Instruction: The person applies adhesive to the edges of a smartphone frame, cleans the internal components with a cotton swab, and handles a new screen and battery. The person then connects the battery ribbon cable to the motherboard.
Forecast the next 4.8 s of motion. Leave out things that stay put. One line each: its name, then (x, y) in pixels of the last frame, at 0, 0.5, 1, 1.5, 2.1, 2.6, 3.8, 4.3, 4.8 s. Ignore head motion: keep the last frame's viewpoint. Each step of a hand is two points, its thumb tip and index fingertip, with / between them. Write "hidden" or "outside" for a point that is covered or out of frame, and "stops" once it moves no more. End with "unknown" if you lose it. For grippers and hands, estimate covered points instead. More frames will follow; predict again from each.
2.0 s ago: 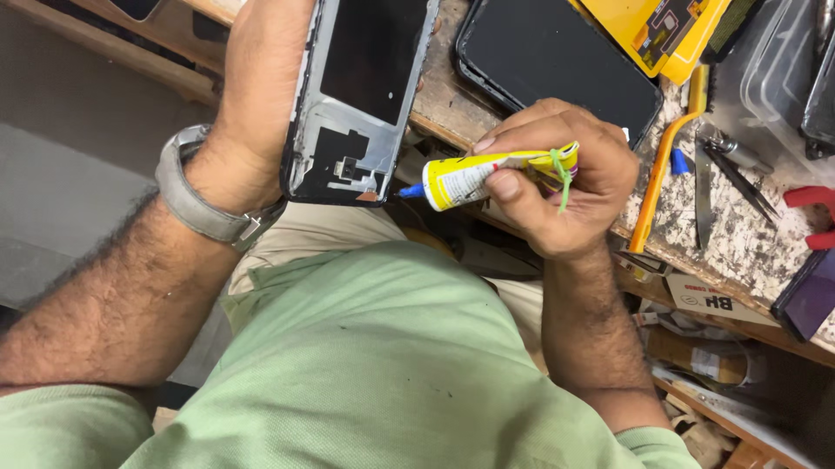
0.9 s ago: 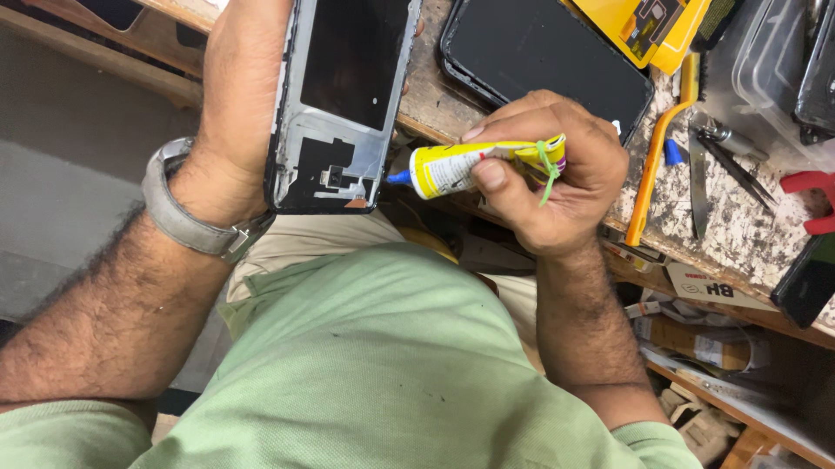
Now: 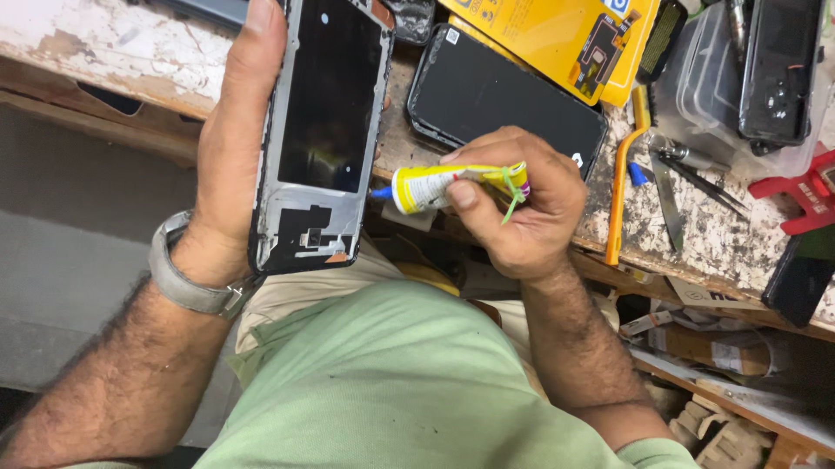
opened smartphone frame: (325, 130) (353, 99) (365, 98) (369, 54) (375, 49) (354, 34) outside hidden hidden
yellow glue tube: (446, 185) (466, 139) (474, 139) (479, 91) (486, 79) (478, 67) outside hidden hidden
left hand: (252, 10)/(358, 40) outside/(387, 18) outside/(408, 1) outside outside outside unknown
right hand: (457, 180)/(463, 168) (473, 136)/(477, 123) (484, 128)/(488, 118) (490, 86)/(497, 77) (498, 73)/(503, 63) (489, 60)/(497, 50) outside unknown

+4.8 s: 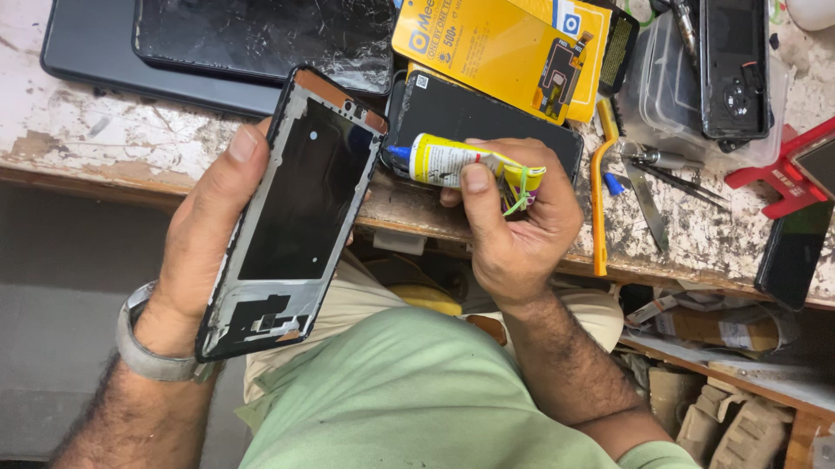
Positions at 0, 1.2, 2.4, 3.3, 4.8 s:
opened smartphone frame: (295, 215) (274, 231) (77, 416) outside (255, 464)
yellow glue tube: (461, 164) (437, 172) (207, 383) outside outside
left hand: (235, 131)/(336, 145) (227, 169)/(309, 164) outside/(111, 336) outside/(86, 441) outside
right hand: (474, 171)/(477, 164) (446, 179)/(455, 164) (214, 381)/(200, 397) outside outside/(234, 397)

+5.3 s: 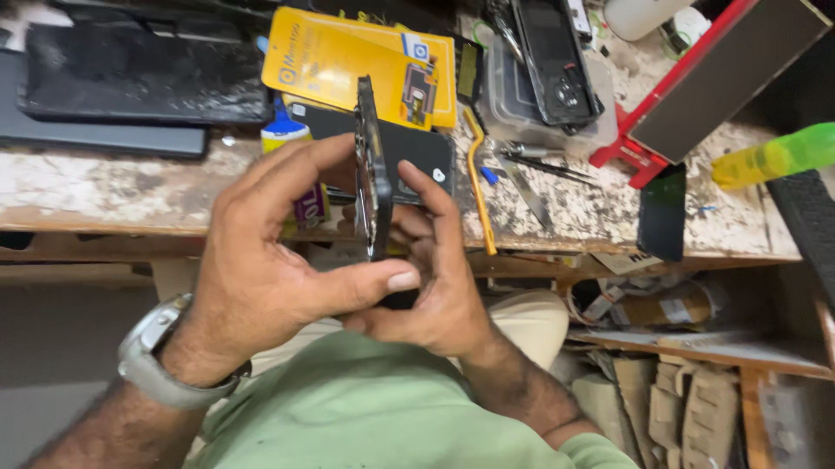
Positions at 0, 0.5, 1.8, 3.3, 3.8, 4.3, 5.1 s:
opened smartphone frame: (373, 176) (174, 248) outside outside outside outside outside
yellow glue tube: (294, 163) (272, 200) (40, 342) (243, 408) (250, 403) (263, 380) outside
blue glue cap with pin: (488, 175) (488, 175) (488, 175) (307, 309) (306, 308) (303, 297) outside
left hand: (396, 282)/(348, 144) (34, 328)/(214, 125) outside/(25, 245) outside/(230, 382) outside/(191, 424) outside/(214, 371) outside
right hand: (358, 327)/(411, 176) (647, 354)/(475, 164) (601, 396)/(540, 335) (286, 355)/(287, 317) (282, 358)/(284, 319) (277, 333)/(281, 296) outside

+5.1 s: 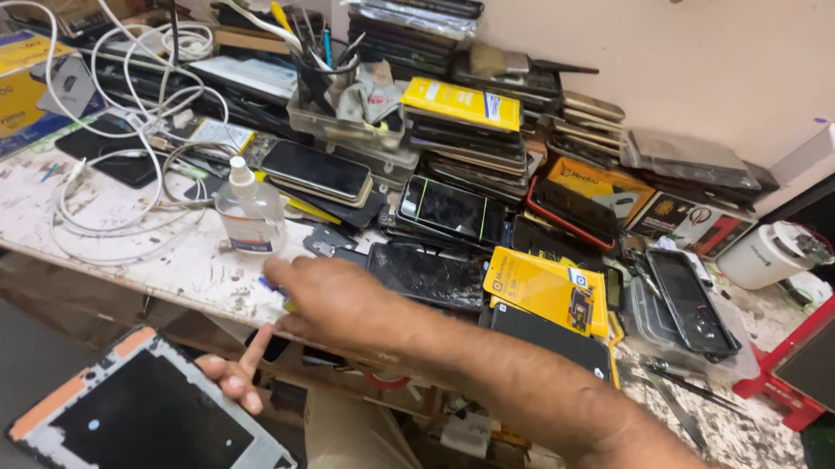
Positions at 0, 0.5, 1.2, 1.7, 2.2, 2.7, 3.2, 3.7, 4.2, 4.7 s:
opened smartphone frame: (150, 417) (240, 398) (326, 333) (342, 388) outside outside outside outside outside outside
yellow glue tube: (287, 302) (302, 295) (300, 323) stops
blue glue cap with pin: (267, 281) (277, 268) (263, 302) (263, 302) (263, 302) (263, 302) (263, 302) hidden hidden hidden
white and green toothbrush: hidden hidden hidden hidden hidden outside (738, 455) outside outside outside
left hand: (150, 367)/(223, 359) (240, 351)/(296, 350) (263, 360)/(357, 281) (277, 423)/(363, 316) outside/(396, 375) outside/(495, 395) outside/(522, 424) outside/(600, 451) outside outside
right hand: (280, 323)/(271, 276) (308, 305)/(310, 278) (319, 57)/(313, 42) unknown

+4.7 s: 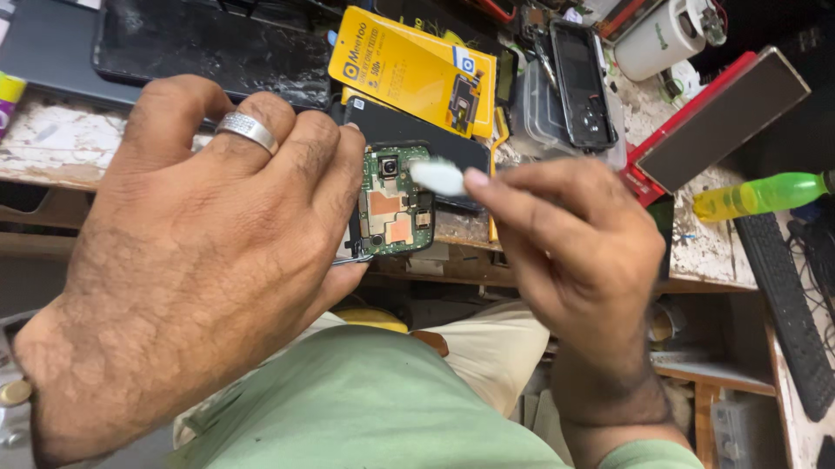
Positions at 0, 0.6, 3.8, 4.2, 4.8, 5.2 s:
opened smartphone frame: (385, 202) (393, 207) (286, 157) (312, 156) (271, 146) (222, 195)
white and green toothbrush: (454, 182) (478, 169) hidden hidden hidden hidden
left hand: (345, 264)/(324, 124) (353, 267)/(336, 134) (234, 203)/(316, 139) (284, 132)/(346, 104) (251, 128)/(310, 103) (168, 188)/(268, 144)
right hand: (488, 213)/(468, 183) (505, 189)/(496, 156) unknown

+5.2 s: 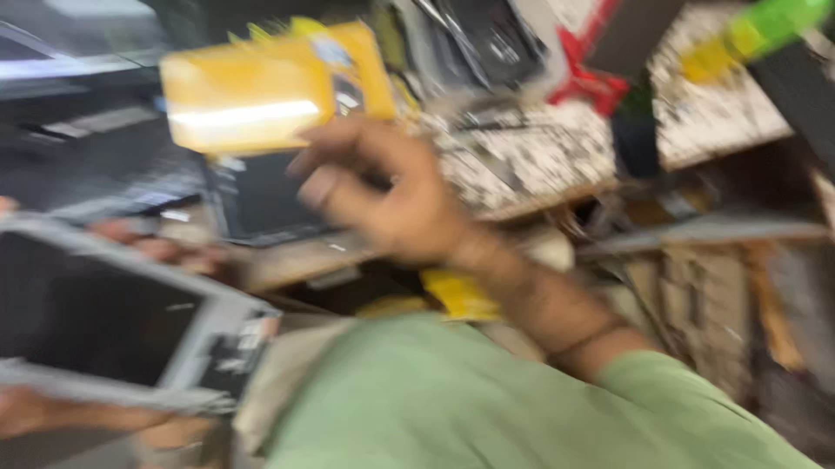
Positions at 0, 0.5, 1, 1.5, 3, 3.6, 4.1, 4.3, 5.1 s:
opened smartphone frame: (117, 317) (148, 341) (202, 313) (153, 323) (356, 128) (450, 107) stops
replacement screen with yellow Meetoo film: (261, 102) (261, 102) (290, 97) (288, 86) (528, 114) (516, 122) (416, 187) (376, 175) (328, 176)
left hand: (37, 357)/(134, 248) (117, 325)/(147, 268) (112, 403)/(164, 238) (44, 378)/(125, 207) (237, 104)/(294, 64) (297, 32)/(289, 13) (487, 256)/(499, 138) (439, 265)/(480, 152) (350, 265)/(414, 134)
right hand: (288, 175)/(271, 128) (526, 276)/(553, 229) (377, 138)/(367, 94) (344, 130)/(318, 46) (574, 165)/(573, 114) (591, 163)/(590, 113) (533, 227)/(516, 171) (537, 234)/(525, 184) (491, 257)/(489, 216)

